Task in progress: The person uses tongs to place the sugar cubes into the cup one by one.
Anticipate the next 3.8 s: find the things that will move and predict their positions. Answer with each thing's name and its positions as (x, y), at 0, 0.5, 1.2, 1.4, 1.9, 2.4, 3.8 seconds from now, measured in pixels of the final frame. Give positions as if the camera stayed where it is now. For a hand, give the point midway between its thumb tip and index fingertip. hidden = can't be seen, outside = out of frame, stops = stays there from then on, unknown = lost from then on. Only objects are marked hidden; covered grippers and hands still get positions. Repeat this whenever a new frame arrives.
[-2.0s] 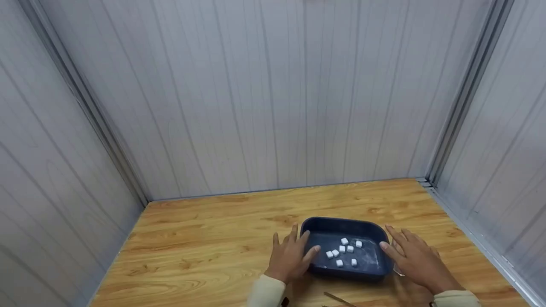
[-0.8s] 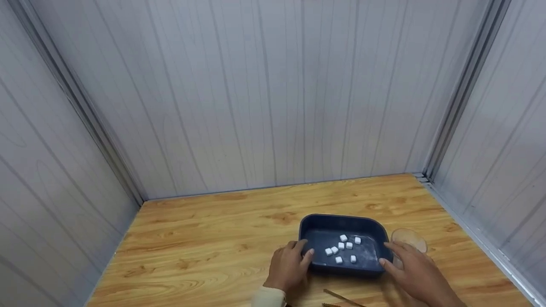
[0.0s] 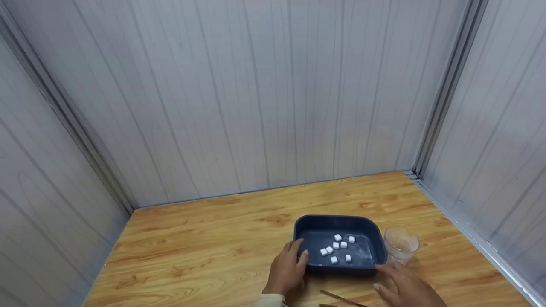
right hand: (370, 275) (364, 288) (357, 302) (360, 304) stops

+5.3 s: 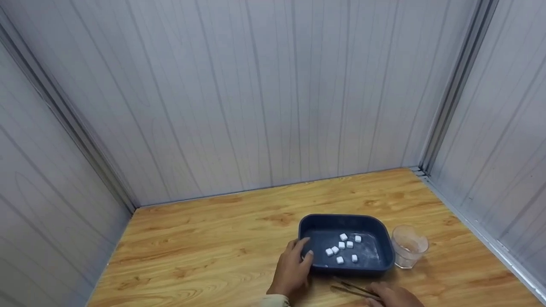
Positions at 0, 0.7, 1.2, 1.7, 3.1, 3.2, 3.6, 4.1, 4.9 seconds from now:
metal tongs: (365, 293) (366, 289) (371, 285) (371, 285) (379, 266) (379, 266) (378, 265) (377, 262) (373, 258)
right hand: (363, 297) (366, 294) (371, 288) (372, 288) (383, 272) (382, 271) (382, 269) (379, 268) (373, 260)

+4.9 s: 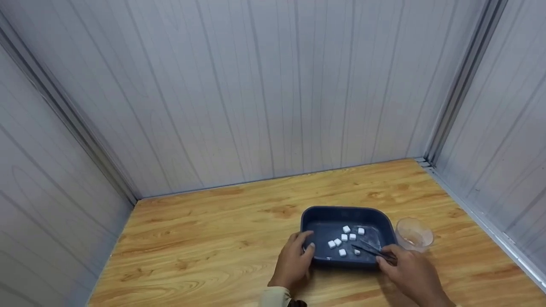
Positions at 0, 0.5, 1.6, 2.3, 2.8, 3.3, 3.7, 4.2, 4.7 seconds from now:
white sugar cube: (357, 252) (357, 252) (360, 248) (359, 247) (358, 244) (361, 242) (362, 244) (365, 241) (367, 239)

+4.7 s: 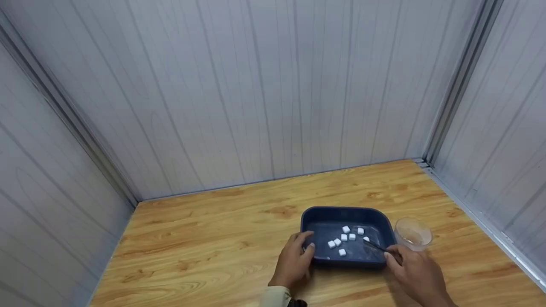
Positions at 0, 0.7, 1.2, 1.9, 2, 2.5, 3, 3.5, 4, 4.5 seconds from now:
metal tongs: (384, 250) (388, 250) (391, 249) (398, 246) (399, 246) (406, 242) (418, 242) stops
white sugar cube: (366, 239) (370, 239) (372, 237) (378, 231) (379, 230) (385, 225) (396, 223) (403, 226) (404, 228) (402, 232)
right hand: (384, 252) (389, 252) (392, 251) (400, 250) (401, 250) (409, 247) (420, 246) (424, 246) (424, 245) (419, 245)

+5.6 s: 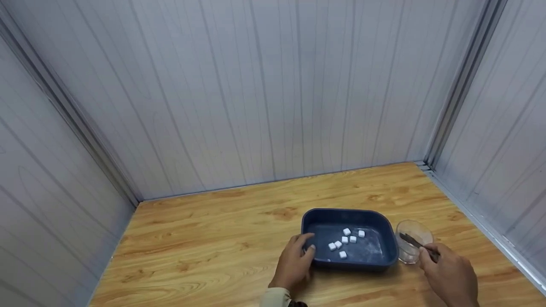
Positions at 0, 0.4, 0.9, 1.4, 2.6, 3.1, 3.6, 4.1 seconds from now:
metal tongs: (421, 245) (421, 244) (424, 243) (424, 241) (400, 241) (385, 243) (377, 241) (373, 239)
right hand: (421, 247) (423, 248) (426, 247) (424, 244) (401, 244) (389, 248) (379, 243) (373, 239)

